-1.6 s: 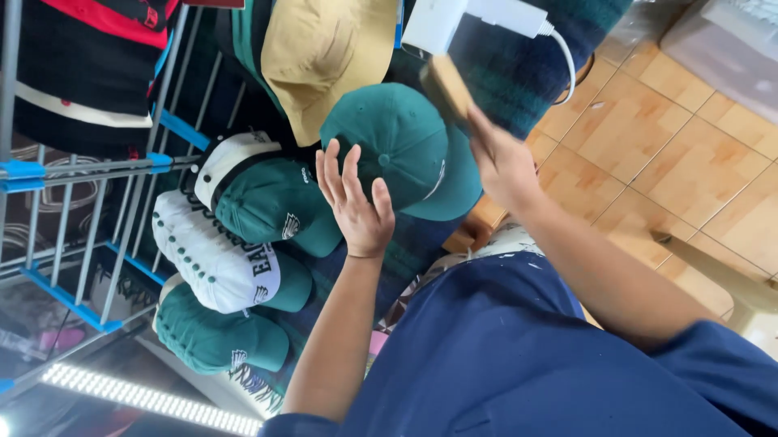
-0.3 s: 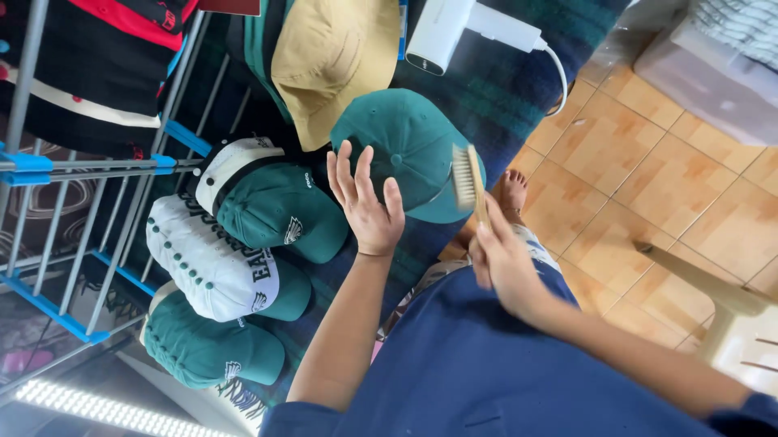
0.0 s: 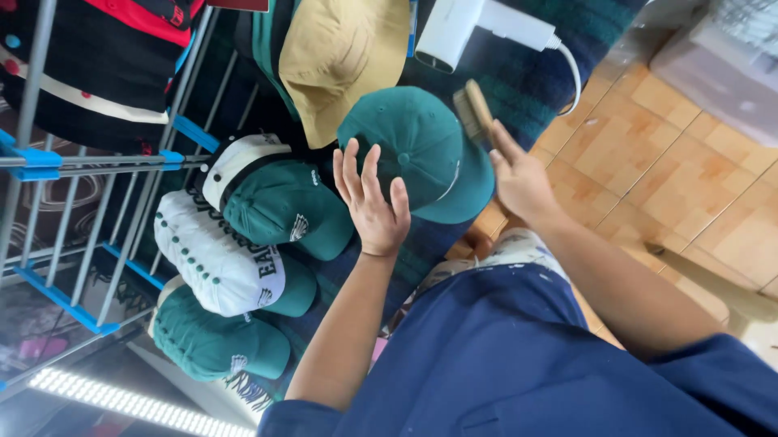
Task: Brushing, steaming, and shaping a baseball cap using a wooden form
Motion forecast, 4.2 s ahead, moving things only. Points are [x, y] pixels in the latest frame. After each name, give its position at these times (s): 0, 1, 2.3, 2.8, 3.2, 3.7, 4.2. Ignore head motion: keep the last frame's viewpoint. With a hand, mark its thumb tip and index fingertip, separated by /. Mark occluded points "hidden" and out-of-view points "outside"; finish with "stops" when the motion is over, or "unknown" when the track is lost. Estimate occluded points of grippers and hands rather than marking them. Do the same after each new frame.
green baseball cap: [416, 154] [415, 152] [402, 145] [396, 146] [392, 134] [397, 139] [400, 139]
wooden brush: [478, 114] [505, 183] [452, 145] [437, 74] [373, 71] [339, 112] [525, 128]
left hand: [396, 179]/[376, 147] [397, 177]/[376, 146] [393, 177]/[369, 144] [383, 174]/[366, 143] [375, 168]/[346, 146] [367, 172]/[335, 160] [369, 179]/[340, 167]
right hand: [494, 155]/[496, 120] [523, 211]/[520, 182] [490, 186]/[483, 156] [479, 109]/[463, 80] [425, 62]/[394, 54] [379, 80]/[351, 84] [569, 116]/[541, 109]

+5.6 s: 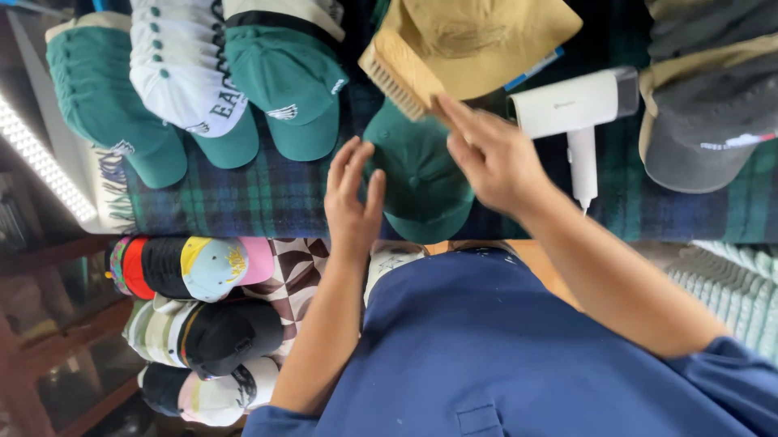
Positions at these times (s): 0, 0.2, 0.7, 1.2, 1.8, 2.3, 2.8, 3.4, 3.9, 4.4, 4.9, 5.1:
green baseball cap: [421, 172] [417, 150] [389, 163] [380, 168] [381, 172] [380, 179] [387, 179] [402, 187] [404, 189] [391, 187] [399, 195] [397, 192]
wooden brush: [406, 78] [364, 143] [390, 200] [382, 160] [364, 118] [380, 99] [350, 135] [329, 197] [399, 195] [372, 201] [392, 246] [413, 263]
left hand: [379, 174]/[368, 144] [401, 198]/[392, 174] [374, 242]/[367, 213] [360, 194]/[363, 164] [347, 150]/[351, 123] [353, 126]/[365, 104] [340, 176]/[337, 142] [359, 238]/[340, 217] [399, 239]/[385, 218] [391, 231]/[375, 212] [397, 269]/[388, 247] [421, 296]/[408, 274]
right hand: [454, 142]/[448, 98] [398, 225]/[395, 167] [452, 120]/[458, 83] [440, 127]/[443, 93] [413, 126]/[405, 112] [418, 132]/[405, 119] [438, 131]/[409, 119] [439, 128]/[413, 130] [411, 122]/[390, 118] [405, 137]/[387, 126] [413, 129]/[392, 121] [415, 130]/[392, 122]

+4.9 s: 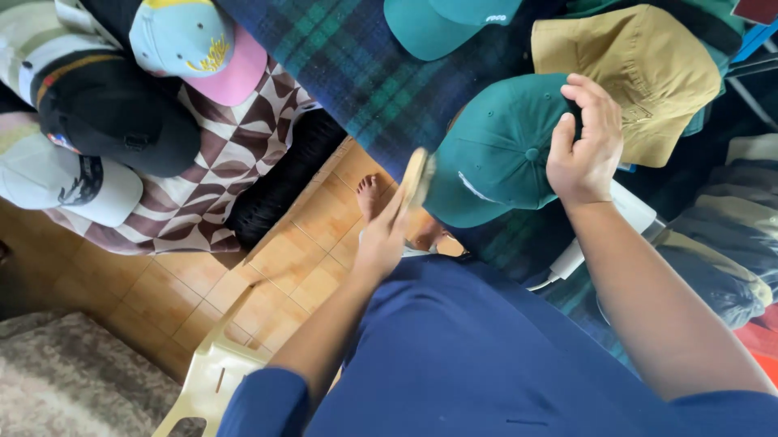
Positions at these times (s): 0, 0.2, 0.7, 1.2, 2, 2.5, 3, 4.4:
wooden brush: [416, 183] [416, 213] [392, 183] [445, 216] [416, 166] [376, 123] [421, 154] [523, 83]
left hand: [406, 205]/[406, 181] [401, 243]/[399, 217] [400, 218]/[390, 193] [410, 235]/[419, 220] [379, 172]/[387, 169] [364, 152]/[362, 146] [422, 211]/[423, 192] [477, 126]/[472, 94]
right hand: [572, 112]/[567, 88] [571, 114]/[565, 89] [570, 113]/[564, 89] [574, 112]/[568, 88] [572, 115]/[568, 90] [571, 116]/[566, 92] [572, 114]/[566, 91] [596, 114]/[606, 76]

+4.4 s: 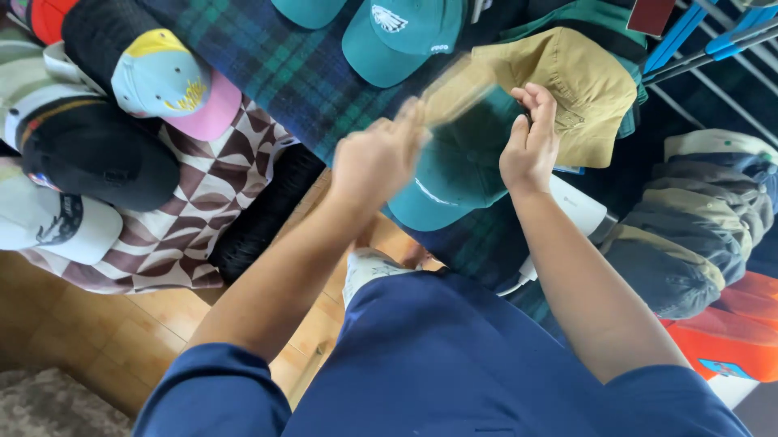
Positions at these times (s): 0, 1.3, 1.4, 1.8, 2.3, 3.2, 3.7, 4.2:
wooden brush: [453, 93] [388, 154] [382, 182] [386, 249] [404, 214] [400, 238] [495, 239] [502, 215]
white handheld steamer: [579, 209] [579, 209] [579, 209] [579, 209] [579, 209] [579, 209] [579, 209] [559, 209]
left hand: [420, 134]/[412, 107] [365, 188]/[366, 176] [368, 210]/[368, 197] [372, 275]/[370, 251] [393, 249]/[395, 234] [380, 263]/[380, 243] [464, 260]/[462, 237] [474, 267]/[494, 234]
right hand: [526, 119]/[528, 85] [531, 120]/[517, 97] [531, 121]/[515, 98] [532, 116]/[517, 95] [532, 118]/[515, 97] [525, 116]/[518, 125] [554, 191]/[554, 175] [525, 245]/[545, 241]

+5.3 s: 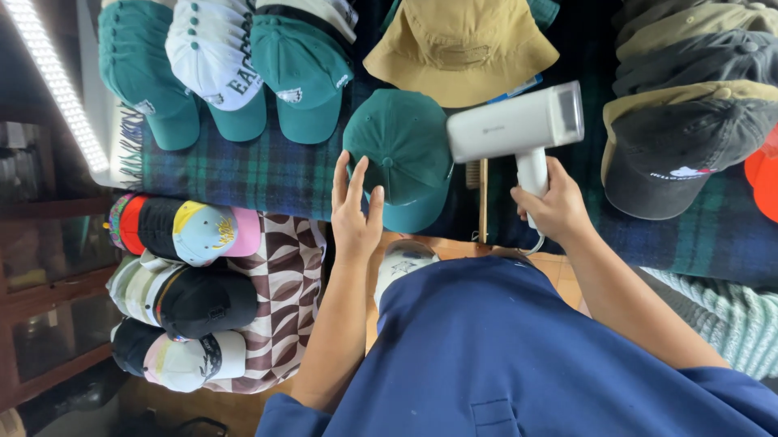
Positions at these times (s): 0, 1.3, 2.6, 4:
white handheld steamer: [517, 127] [390, 97] [460, 238] [439, 257]
left hand: [376, 190]/[364, 163] [358, 191]/[355, 155] [395, 155]/[401, 128] [377, 180]/[378, 141]
right hand: [519, 194]/[527, 170] [431, 160]/[430, 110] [462, 271]/[481, 253] [418, 277]/[427, 268]

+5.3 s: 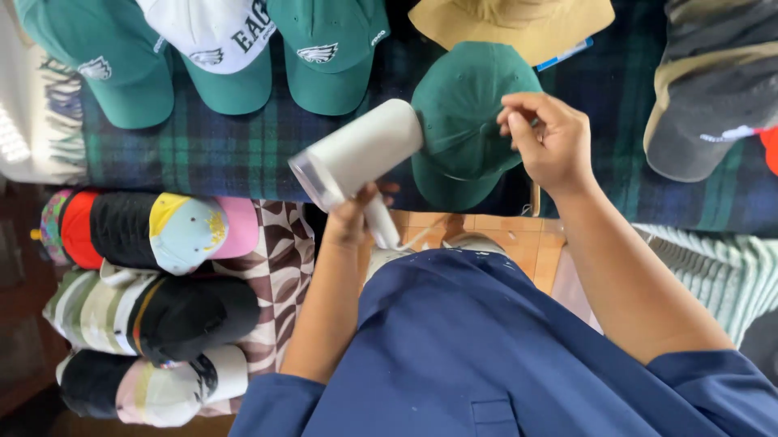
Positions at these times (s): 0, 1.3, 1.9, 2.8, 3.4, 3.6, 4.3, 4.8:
green baseball cap: [470, 125] [462, 113] [457, 115] [474, 108] [484, 129] [484, 129] [484, 129] [473, 124]
white handheld steamer: [357, 155] [386, 22] [379, 56] [393, 175] [627, 141] [627, 121] [610, 96] [608, 94]
left hand: [376, 183]/[383, 172] [383, 42]/[374, 35] [367, 73]/[371, 79] [410, 227]/[393, 192] [631, 187]/[608, 124] [634, 170]/[614, 116] [452, 190]/[453, 186] [406, 127]/[404, 107]
right hand: [510, 118]/[500, 106] [514, 72]/[500, 49] [513, 75]/[502, 49] [526, 95]/[525, 68] [572, 205]/[577, 176] [588, 174]/[599, 149] [600, 160]/[612, 122] [525, 141]/[528, 105]

